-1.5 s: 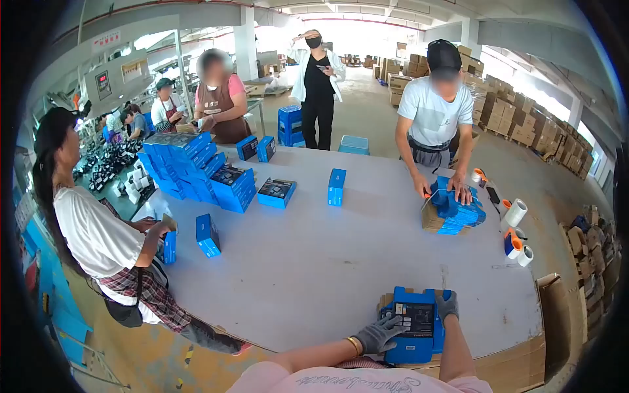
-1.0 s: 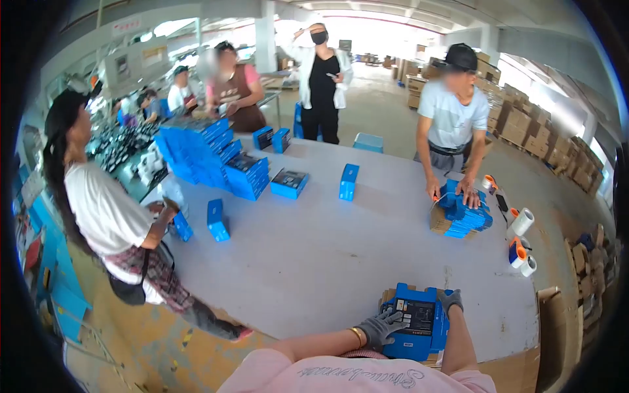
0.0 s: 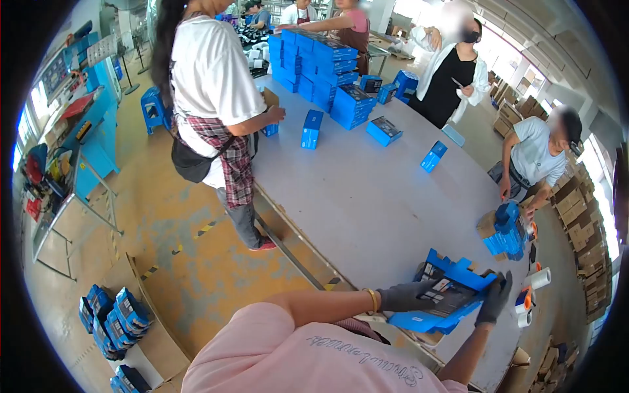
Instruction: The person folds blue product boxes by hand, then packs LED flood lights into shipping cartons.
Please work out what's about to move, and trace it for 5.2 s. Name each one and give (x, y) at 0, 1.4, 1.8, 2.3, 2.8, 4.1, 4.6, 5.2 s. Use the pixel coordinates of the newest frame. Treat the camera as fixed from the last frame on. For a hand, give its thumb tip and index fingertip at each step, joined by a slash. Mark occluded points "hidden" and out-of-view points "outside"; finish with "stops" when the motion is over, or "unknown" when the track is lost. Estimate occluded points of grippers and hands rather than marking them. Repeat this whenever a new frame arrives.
blue product box: (448, 295) (423, 362) (414, 367) (374, 363) (354, 344) (377, 271) stops
blue product box: hidden (445, 293) (445, 293) (445, 293) (445, 293) (460, 308) (423, 335) (374, 345)
left hand: (433, 307)/(437, 287) (426, 346)/(419, 324) (411, 347)/(415, 331) (373, 349)/(378, 322) (331, 296)/(349, 282) (449, 320)/(454, 304) (399, 374)/(408, 320) (359, 336)/(367, 319)
right hand: (498, 281)/(506, 271) (446, 352)/(453, 329) (434, 347)/(428, 331) (393, 352)/(390, 329) (371, 358)/(387, 313) (490, 292)/(483, 290) (456, 333)/(447, 298) (409, 334)/(407, 325)

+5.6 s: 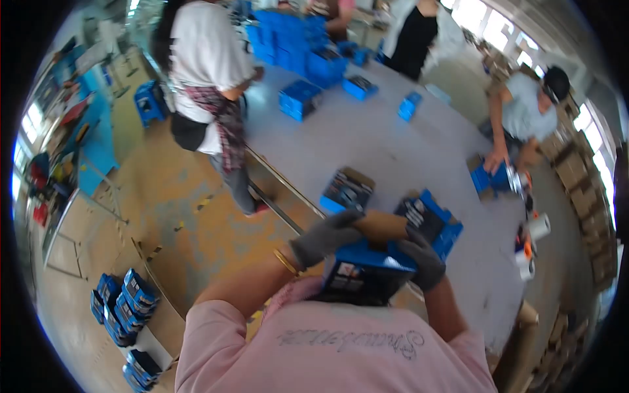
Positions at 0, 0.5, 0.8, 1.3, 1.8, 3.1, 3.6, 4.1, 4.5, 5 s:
blue product box: (369, 263) (387, 264) (380, 259) (369, 156) (349, 189) stops
blue product box: (430, 222) (430, 222) (430, 222) (430, 222) (430, 225) (402, 243) (353, 262) (364, 271) (373, 271) (374, 264)
left hand: (358, 234)/(365, 223) (385, 243)/(381, 229) (377, 235)/(377, 223) (280, 193)/(293, 190) (375, 209)/(376, 210) (399, 243)/(392, 198) (334, 230)/(344, 222) (355, 243)/(362, 233) (372, 253)/(370, 238) (346, 249)/(357, 244)
right hand: (402, 251)/(400, 233) (407, 250)/(399, 233) (397, 243)/(391, 226) (382, 183)/(390, 151) (415, 208)/(422, 198) (435, 251)/(438, 230) (386, 251)/(391, 228) (394, 252)/(386, 237) (398, 255)/(391, 239) (410, 252)/(395, 221)

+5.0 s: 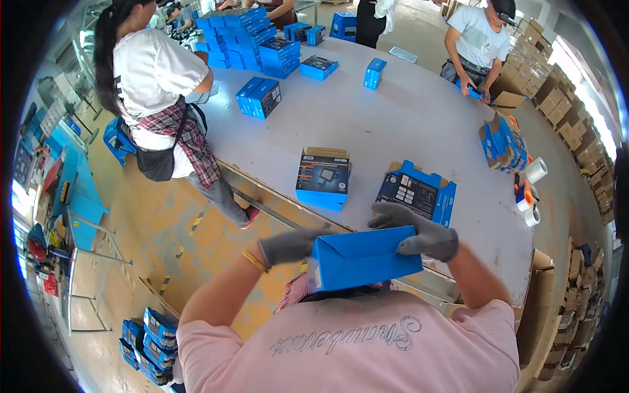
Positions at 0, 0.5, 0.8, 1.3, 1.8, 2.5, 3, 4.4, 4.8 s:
blue product box: (364, 258) (333, 258) (325, 152) (322, 166) stops
blue product box: (417, 194) (417, 194) (417, 194) (417, 194) (420, 201) (418, 213) (335, 236) (373, 277) (356, 261)
left hand: (329, 251)/(342, 241) (298, 265)/(306, 249) (266, 228)/(281, 228) (364, 207)/(369, 206) (404, 188)/(399, 186) (382, 249)/(388, 228) (312, 272)/(296, 220) (370, 268)/(371, 240) (330, 217)/(344, 203)
right hand: (396, 245)/(375, 209) (366, 272)/(340, 210) (351, 184)/(350, 136) (402, 180)/(408, 164) (447, 204)/(454, 202) (447, 194)/(441, 188) (377, 235)/(381, 199) (391, 270)/(385, 241) (386, 275)/(378, 219)

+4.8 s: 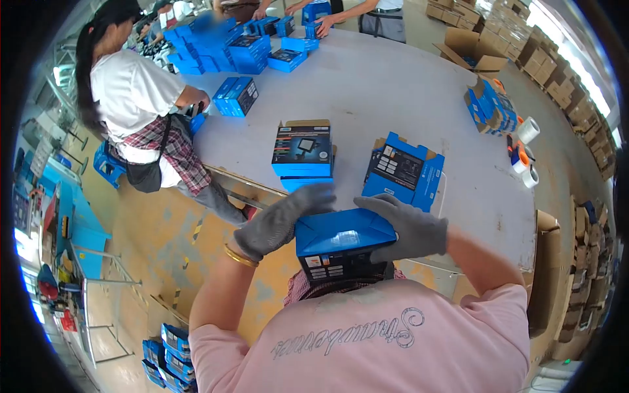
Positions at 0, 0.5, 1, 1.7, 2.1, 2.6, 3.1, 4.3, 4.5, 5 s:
blue product box: (346, 246) (297, 137) stops
blue product box: (403, 172) (403, 172) (408, 170) (436, 183) (433, 203) (359, 214) (357, 242) (346, 244) (328, 238) (284, 125)
left hand: (310, 204)/(324, 187) (257, 230)/(271, 221) (376, 179)/(371, 173) (425, 181)/(423, 176) (429, 221)/(431, 196) (347, 247)/(316, 188) (329, 228)/(334, 208) (316, 212)/(331, 214) (277, 201)/(298, 195) (268, 216)/(282, 210)
right hand: (378, 256)/(362, 199) (323, 163)/(306, 143) (429, 176)/(436, 164) (455, 179)/(461, 176) (463, 174)/(457, 168) (392, 196)/(395, 160) (393, 228)/(384, 187) (404, 205)/(395, 166) (367, 259)/(348, 194) (316, 159)/(298, 143)

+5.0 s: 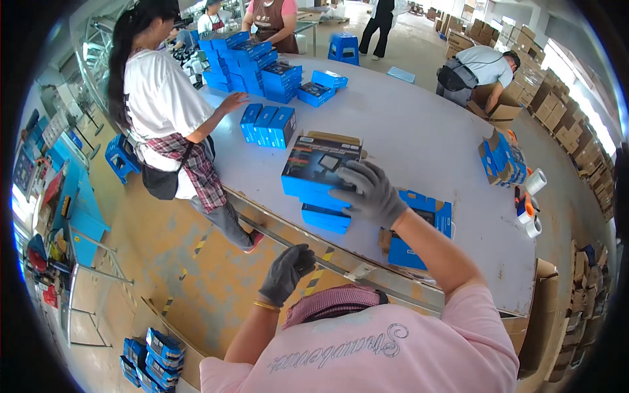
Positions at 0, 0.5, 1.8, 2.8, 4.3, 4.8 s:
blue product box: (421, 228) (420, 228) (394, 256) (344, 317) (304, 155) (336, 161)
left hand: (290, 251)/(304, 246) (395, 228)/(395, 226) (376, 289)/(349, 232) (332, 287)/(347, 278) (226, 233)/(244, 229) (289, 189)/(295, 187)
right hand: (346, 204)/(335, 189) (447, 217)/(453, 212) (420, 257)/(425, 235) (383, 297)/(375, 283) (340, 199)/(330, 168) (375, 196)/(356, 192)

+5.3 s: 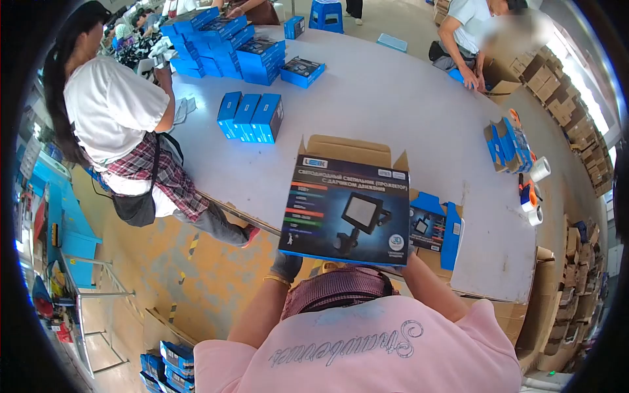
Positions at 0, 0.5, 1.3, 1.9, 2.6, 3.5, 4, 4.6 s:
blue product box: hidden hidden (343, 110) (327, 91) hidden hidden hidden hidden
blue product box: (348, 208) (349, 200) (378, 70) (359, 53) hidden hidden hidden hidden
stack of flat blue box blanks: (432, 228) (432, 228) (432, 228) (432, 228) (432, 228) (442, 247) (491, 249) (514, 265)
white plastic strap: hidden hidden hidden hidden (464, 186) (481, 257) (537, 274) (536, 308)
left hand: (302, 236)/(305, 226) (329, 225)/(330, 216) (319, 85)/(326, 95) (307, 66)/(305, 60) (315, 141)/(322, 137) (437, 226)/(437, 239) (492, 241)/(489, 243) (521, 266)/(514, 266)
right hand: (378, 221)/(365, 217) (368, 212)/(360, 208) (367, 105)/(361, 107) (347, 91)/(346, 90) (397, 177)/(409, 168) (470, 259)/(455, 260) (529, 289)/(533, 286) (523, 319)/(522, 317)

